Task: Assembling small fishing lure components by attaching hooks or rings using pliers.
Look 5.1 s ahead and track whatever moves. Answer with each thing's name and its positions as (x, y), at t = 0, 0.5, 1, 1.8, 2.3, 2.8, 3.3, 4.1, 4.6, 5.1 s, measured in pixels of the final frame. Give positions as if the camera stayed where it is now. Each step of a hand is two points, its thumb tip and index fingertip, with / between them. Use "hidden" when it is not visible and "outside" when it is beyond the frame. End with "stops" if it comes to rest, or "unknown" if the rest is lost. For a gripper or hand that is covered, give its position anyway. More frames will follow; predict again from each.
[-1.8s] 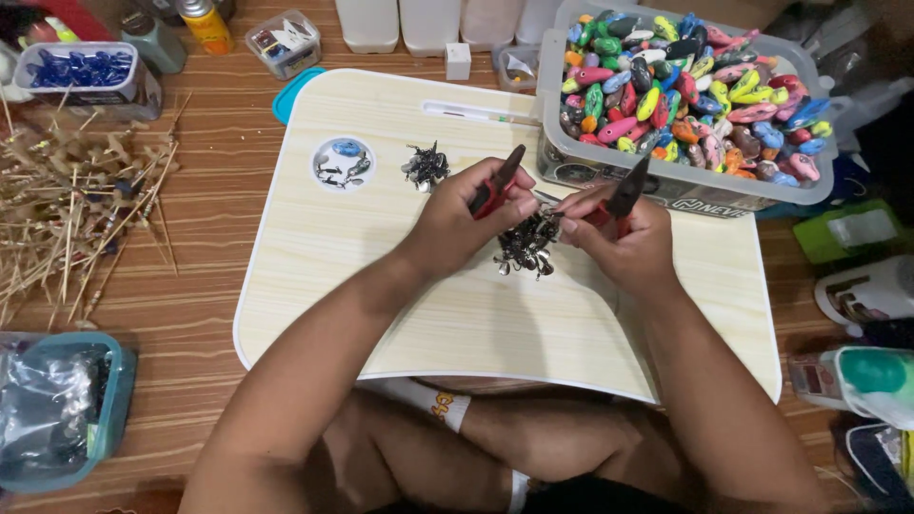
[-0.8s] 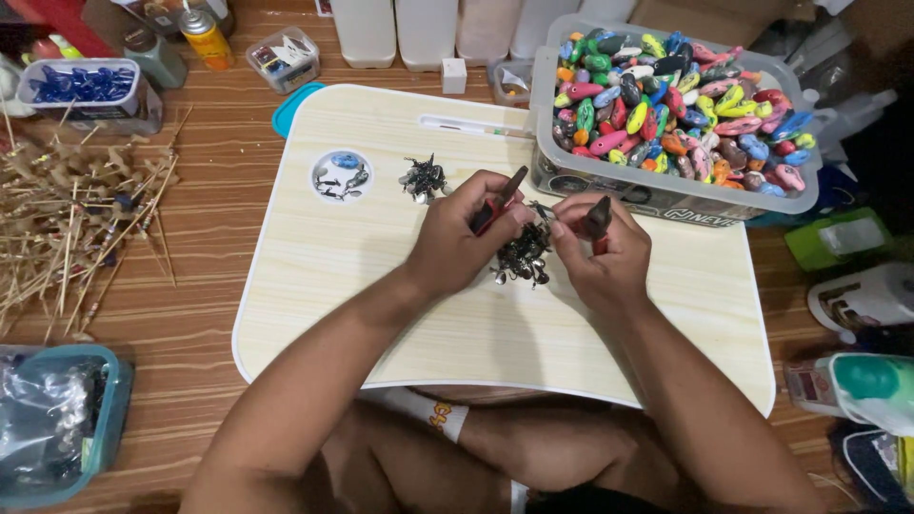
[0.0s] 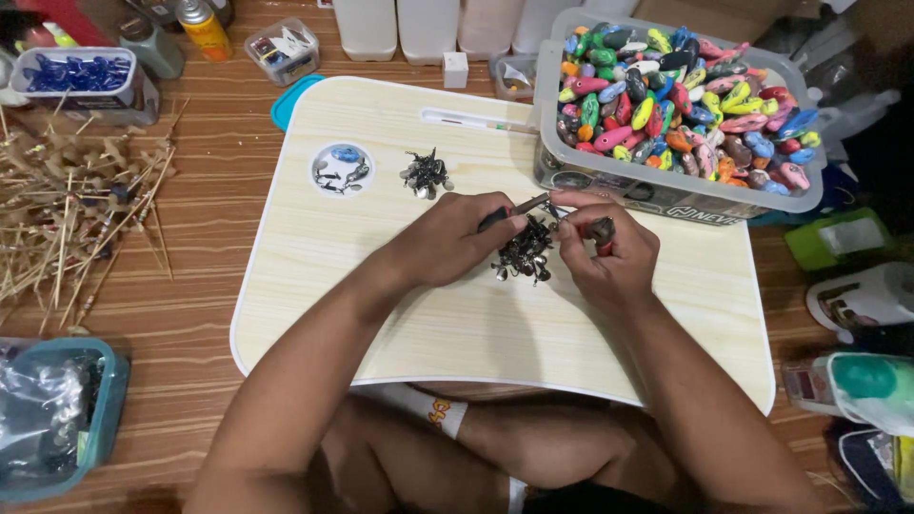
pliers with red and black handles: (511, 213) (510, 211) (485, 178) (483, 158) (491, 169) (495, 168) (494, 167) (489, 167) (487, 167) (470, 164)
red-handled long-nose pliers: (601, 234) (599, 229) (585, 203) (554, 226) (549, 224) (558, 224) (557, 228) (546, 223) (547, 224) (549, 240)
small metal swivel with spinner blade: (553, 208) (550, 207) (525, 177) (522, 163) (525, 163) (537, 162) (535, 161) (530, 164) (529, 163) (512, 170)
left hand: (518, 226)/(511, 240) (517, 225)/(508, 236) (502, 181)/(472, 190) (498, 158)/(473, 172) (507, 173)/(477, 188) (515, 165)/(485, 184) (514, 165)/(486, 180) (512, 167)/(480, 177) (509, 165)/(481, 178) (491, 164)/(460, 175)
right hand: (559, 214)/(563, 224) (557, 214)/(561, 221) (557, 221)/(557, 194) (556, 253)/(540, 184) (546, 239)/(538, 173) (559, 233)/(553, 170) (559, 234)/(554, 169) (546, 231)/(542, 173) (557, 237)/(550, 173) (552, 257)/(542, 189)

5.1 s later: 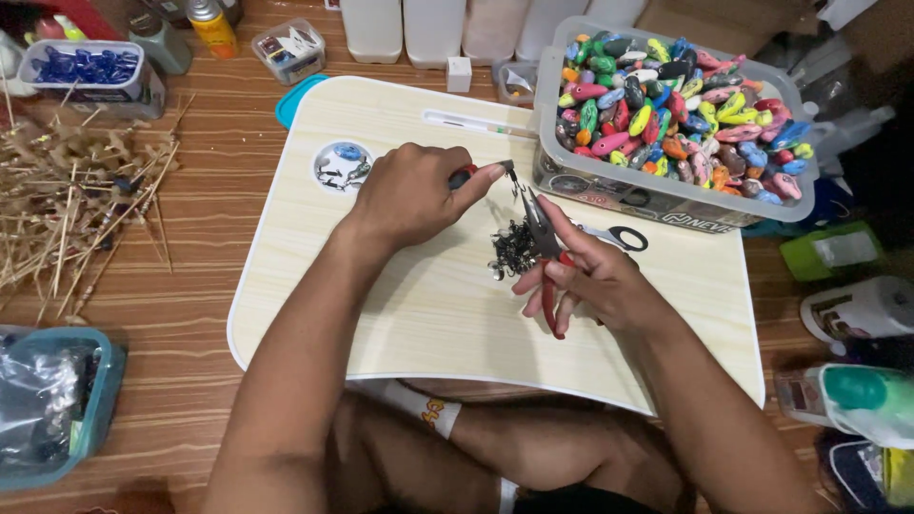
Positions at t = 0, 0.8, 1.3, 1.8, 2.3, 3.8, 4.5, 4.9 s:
pliers with red and black handles: (473, 173) (483, 182) (489, 186) (482, 178) (503, 206) (519, 192) (499, 169) (427, 138)
red-handled long-nose pliers: (548, 250) (551, 250) (553, 246) (589, 222) (591, 238) (603, 253) (604, 227) (603, 216)
small metal swivel with spinner blade: (514, 180) (522, 185) (529, 181) (526, 178) (546, 213) (551, 226) (524, 202) hidden
left hand: (494, 173)/(463, 182) (511, 185)/(474, 198) (521, 188)/(480, 201) (511, 177)/(473, 198) (530, 211)/(488, 224) (543, 211)/(540, 215) (520, 187)/(516, 190) (425, 157)/(422, 149)
right hand: (552, 267)/(543, 199) (544, 273)/(539, 196) (542, 271)/(539, 190) (571, 250)/(562, 210) (547, 232)/(556, 220) (553, 238)/(560, 230) (574, 235)/(573, 229) (579, 230)/(577, 225)

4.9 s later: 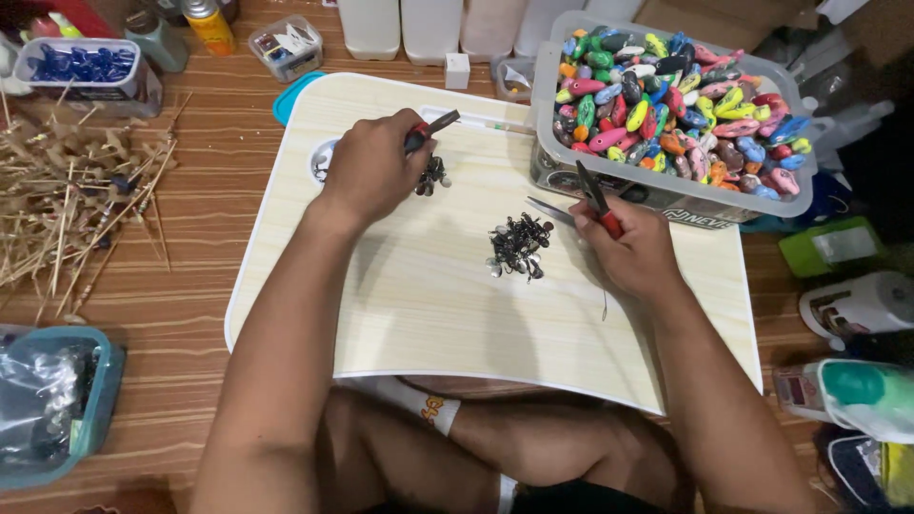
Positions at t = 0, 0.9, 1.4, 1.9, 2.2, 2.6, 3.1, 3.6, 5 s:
pliers with red and black handles: (426, 131) (499, 233) (508, 198) (506, 193) (510, 195) (519, 200) (521, 210) (519, 213) (466, 179)
red-handled long-nose pliers: (603, 210) (600, 225) (601, 229) (561, 260) (601, 242) (612, 245) (606, 250) (599, 247) (552, 258)
small metal swivel with spinner blade: hidden hidden hidden hidden hidden (565, 211) (564, 211) (558, 214) (501, 190)
left hand: (423, 150)/(420, 142) (492, 256)/(482, 252) (512, 226)/(505, 215) (511, 219)/(500, 217) (517, 203)/(515, 220) (527, 207)/(530, 224) (530, 221)/(517, 233) (527, 221)/(509, 231) (480, 192)/(447, 193)
right hand: (578, 224)/(576, 219) (572, 234)/(573, 226) (567, 240)/(572, 234) (558, 275)/(559, 266) (569, 250)/(572, 245) (577, 220)/(579, 226) (571, 225)/(578, 230) (569, 224)/(570, 232) (563, 267)/(539, 203)

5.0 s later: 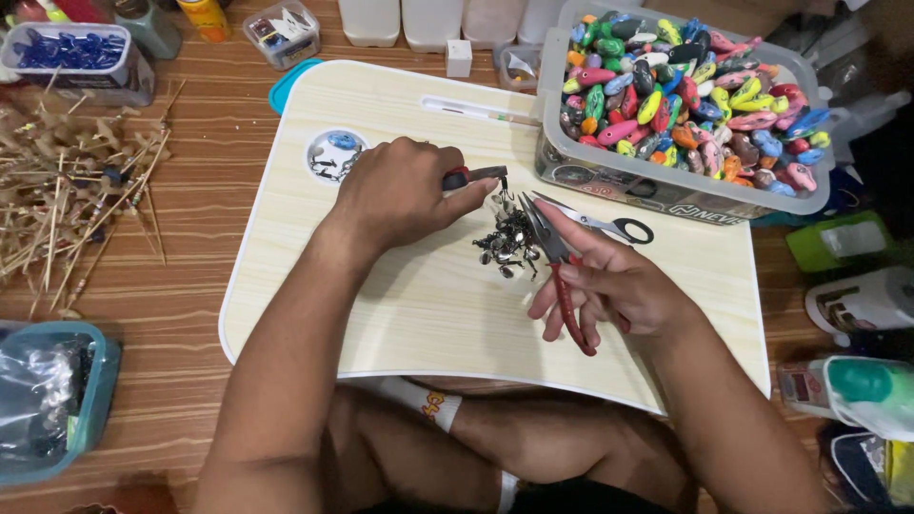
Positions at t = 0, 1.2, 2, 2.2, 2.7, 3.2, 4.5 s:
red-handled long-nose pliers: (557, 257) (555, 257) (557, 256) (551, 254) (552, 254) (558, 253) (589, 220)
small metal swivel with spinner blade: (504, 187) (518, 192) (506, 178) (508, 183) (515, 184) (523, 186) (511, 192)
left hand: (483, 189)/(448, 189) (502, 192)/(466, 183) (490, 178)/(453, 180) (494, 184)/(457, 181) (498, 189)/(461, 182) (507, 190)/(469, 183) (492, 192)/(457, 198)
right hand: (568, 267)/(544, 200) (546, 286)/(527, 199) (571, 279)/(541, 204) (568, 276)/(540, 204) (565, 275)/(535, 203) (554, 284)/(535, 196) (572, 247)/(566, 186)

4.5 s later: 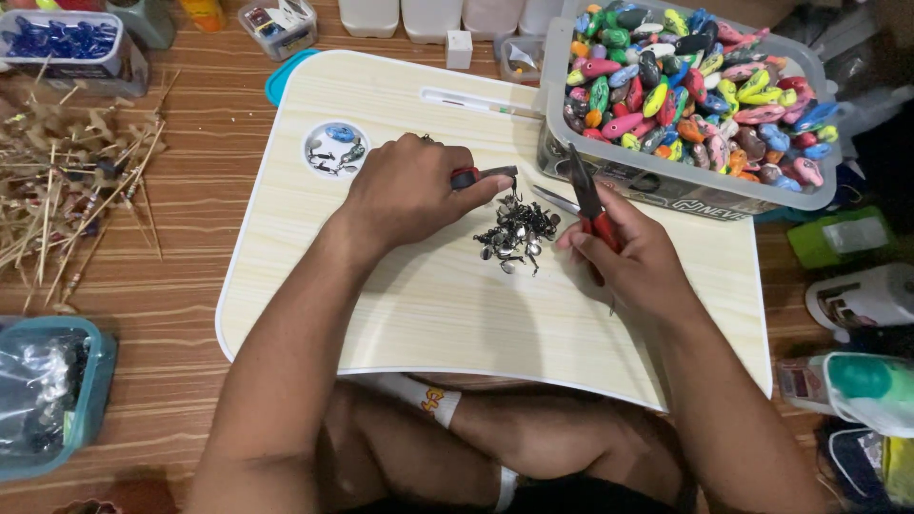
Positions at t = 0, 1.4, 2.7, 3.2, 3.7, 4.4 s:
pliers with red and black handles: (476, 176) (529, 192) (522, 193) (524, 200) (516, 201) (498, 178)
red-handled long-nose pliers: (594, 216) (613, 205) (597, 230) (598, 232) (592, 237) (585, 231)
small metal swivel with spinner blade: (516, 187) (570, 215) (553, 192) (556, 198) (545, 197) hidden
left hand: (496, 187)/(461, 192) (549, 218)/(548, 225) (527, 202)/(552, 166) (527, 208)/(554, 175) (529, 217)/(551, 189) (498, 189)/(527, 167)
right hand: (576, 242)/(571, 181) (592, 207)/(580, 217) (593, 251)/(576, 204) (589, 253)/(576, 206) (582, 261)/(566, 216) (587, 259)/(570, 207)

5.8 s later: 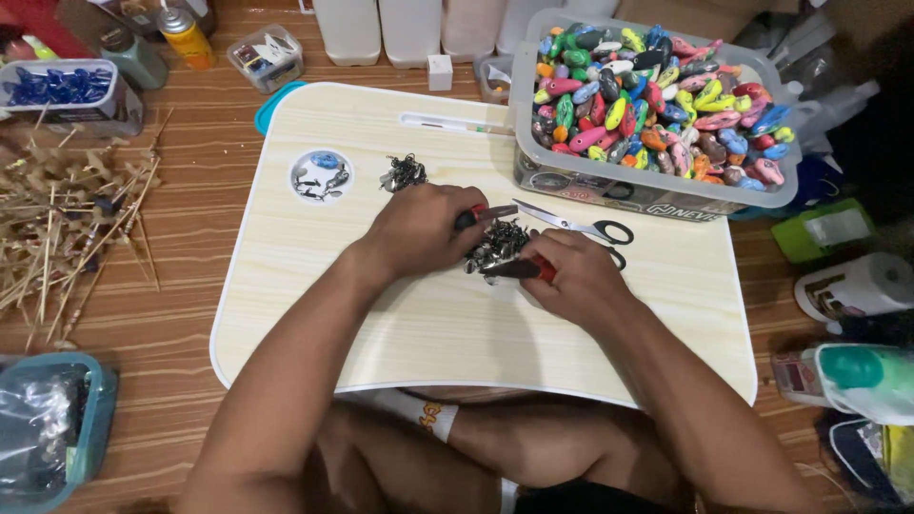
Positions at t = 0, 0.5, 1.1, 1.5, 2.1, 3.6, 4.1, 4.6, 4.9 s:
pliers with red and black handles: (478, 214) (491, 217) (509, 227) (510, 220) (509, 205) (498, 196) (514, 190) (503, 197) (472, 177)
red-handled long-nose pliers: (531, 268) (592, 230) (607, 219) (604, 221) (614, 200) (592, 231) (592, 222) (584, 221) (574, 205)
small metal swivel with spinner blade: hidden hidden (544, 242) (540, 238) (548, 219) (543, 210) (549, 191) (540, 198) (512, 181)
left hand: (477, 232)/(478, 220) (495, 238)/(488, 223) (527, 263)/(519, 237) (527, 245)/(520, 227) (524, 230)/(522, 213) (501, 193)/(510, 213) (513, 194)/(503, 216) (509, 202)/(491, 221) (480, 182)/(456, 194)
right hand: (523, 280)/(526, 260) (558, 244)/(560, 241) (556, 237)/(553, 235) (555, 246)/(553, 229) (568, 223)/(566, 211) (551, 207)/(556, 212) (552, 204)/(557, 215) (542, 205)/(550, 215) (534, 213)/(539, 196)

